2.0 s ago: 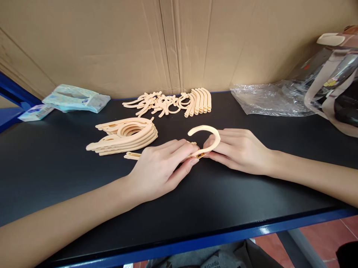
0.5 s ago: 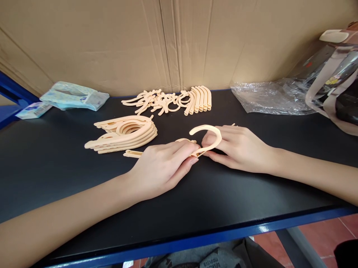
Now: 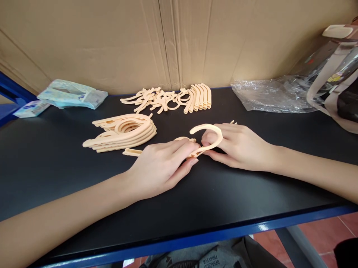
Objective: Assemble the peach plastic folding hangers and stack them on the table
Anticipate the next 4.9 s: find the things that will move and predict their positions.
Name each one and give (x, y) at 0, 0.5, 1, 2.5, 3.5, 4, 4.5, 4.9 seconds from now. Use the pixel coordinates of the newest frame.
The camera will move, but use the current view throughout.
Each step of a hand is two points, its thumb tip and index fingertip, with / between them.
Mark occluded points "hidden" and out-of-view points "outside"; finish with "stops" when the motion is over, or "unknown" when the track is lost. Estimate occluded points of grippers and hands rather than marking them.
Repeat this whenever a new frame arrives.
peach hanger hook with attached arm: (200, 150) (200, 151) (200, 150) (201, 150) (201, 151) (201, 151) (203, 156) (210, 178)
left hand: (194, 158)/(196, 155) (194, 159)/(196, 158) (192, 158)/(195, 157) (191, 158)/(196, 156) (192, 158)/(197, 157) (192, 159)/(196, 157) (193, 161)/(198, 161) (191, 175)/(200, 175)
right hand: (205, 150)/(204, 145) (205, 150)/(207, 147) (205, 150)/(207, 147) (205, 151)/(205, 147) (204, 151)/(205, 148) (205, 152)/(205, 148) (204, 155)/(208, 152) (205, 152)/(209, 153)

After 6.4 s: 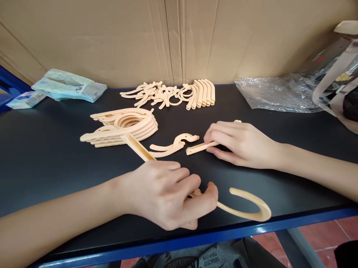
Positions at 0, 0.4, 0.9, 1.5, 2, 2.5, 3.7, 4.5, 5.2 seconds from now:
peach hanger hook with attached arm: (215, 203) (218, 192) (207, 173) (209, 175) (205, 159) (197, 135) (202, 143) (199, 139) (201, 146)
peach slotted hanger arm: (208, 145) (208, 145) (206, 146) (207, 145) (211, 145) (210, 144) (214, 147) (211, 149) (214, 151)
left hand: (196, 197)/(208, 189) (201, 186)/(219, 178) (213, 184)/(195, 176) (211, 179)/(196, 176) (210, 169)/(198, 162) (191, 143)/(198, 138) (197, 149)/(202, 155) (197, 145)/(203, 145) (203, 153)/(209, 158)
right hand: (210, 147)/(209, 146) (210, 148)/(210, 146) (208, 148)/(209, 147) (209, 147)/(211, 147) (209, 148)/(210, 146) (212, 150)/(220, 151) (215, 145)/(221, 147) (211, 153)/(219, 147) (213, 151)/(224, 150)

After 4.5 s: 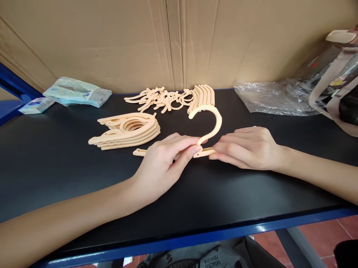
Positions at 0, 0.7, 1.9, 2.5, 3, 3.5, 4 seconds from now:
peach hanger hook with attached arm: (200, 141) (202, 148) (199, 141) (202, 148) (204, 150) stops
left hand: (198, 147)/(204, 147) (204, 155)/(210, 159) (197, 151)/(201, 154) (202, 154)/(205, 162) (200, 155)/(209, 156) (196, 154)/(205, 154) (196, 155)/(201, 155)
right hand: (212, 154)/(219, 149) (213, 153)/(224, 152) (210, 151)/(222, 147) (212, 152)/(222, 146) (212, 155)/(222, 146) (211, 159)/(222, 151) (211, 160)/(227, 154)

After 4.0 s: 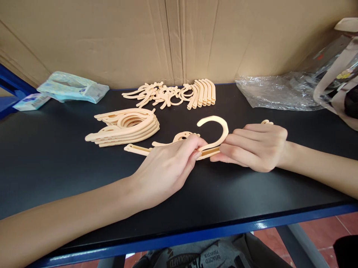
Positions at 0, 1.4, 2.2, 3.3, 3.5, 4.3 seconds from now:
peach hanger hook with attached arm: (202, 148) (203, 128) (212, 129) (211, 130) (209, 132) (209, 136)
peach slotted hanger arm: (216, 151) (228, 115) (255, 114) (248, 112) stops
small curved peach hanger end piece: (178, 136) (178, 136) (178, 136) (193, 139) (189, 137) (187, 145)
left hand: (196, 151)/(201, 152) (189, 141)/(201, 127) (190, 144)/(194, 125) (194, 143)/(196, 140) (194, 141)/(189, 143) (196, 146)/(181, 155)
right hand: (211, 157)/(227, 151) (224, 115)/(221, 115) (213, 134)/(213, 130) (210, 136)/(212, 134) (211, 138)/(213, 136) (211, 143)/(212, 140)

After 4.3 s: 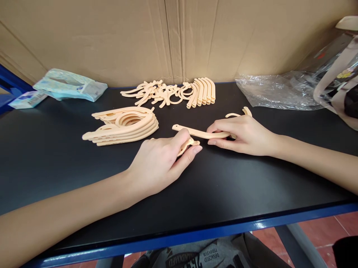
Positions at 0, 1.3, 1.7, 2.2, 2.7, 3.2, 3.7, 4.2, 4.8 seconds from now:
peach hanger hook with attached arm: (208, 136) (208, 139) (208, 140) (208, 141) (209, 141) (209, 139) (218, 134) (223, 146) (224, 146)
peach slotted hanger arm: (247, 112) (244, 113) (244, 113) (244, 113) (244, 113) (243, 113) (245, 112) (251, 110) (253, 107)
small curved peach hanger end piece: (186, 144) (183, 139) (183, 140) (185, 143) (186, 146) (185, 145) (179, 137) (173, 134) (177, 137)
left hand: (196, 145)/(180, 154) (195, 143)/(177, 149) (195, 143)/(178, 149) (194, 148)/(179, 152) (192, 149)/(179, 154) (193, 149)/(181, 152) (192, 139)/(178, 147) (182, 133)/(176, 144) (190, 134)/(178, 152)
right hand: (211, 142)/(211, 139) (211, 146)/(210, 142) (211, 147)/(209, 143) (211, 148)/(210, 144) (211, 147)/(210, 144) (213, 146)/(212, 142) (222, 138)/(224, 139) (234, 151)/(231, 149) (233, 151)/(236, 150)

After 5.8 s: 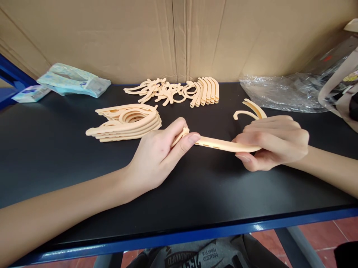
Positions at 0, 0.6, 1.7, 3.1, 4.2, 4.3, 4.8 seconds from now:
peach hanger hook with attached arm: (228, 146) (227, 147) (218, 146) (221, 140) stops
peach slotted hanger arm: (257, 109) (254, 112) (249, 115) (250, 109) (247, 112) stops
small curved peach hanger end piece: (180, 136) (181, 139) (185, 142) (181, 138) (181, 141) stops
left hand: (194, 132)/(179, 149) (195, 134)/(181, 153) (199, 139)/(185, 156) (197, 132)/(182, 154) (199, 134)/(182, 155) stops
right hand: (236, 149)/(238, 149) (237, 151)/(237, 150) (218, 152)/(221, 147) (221, 145)/(245, 147) stops

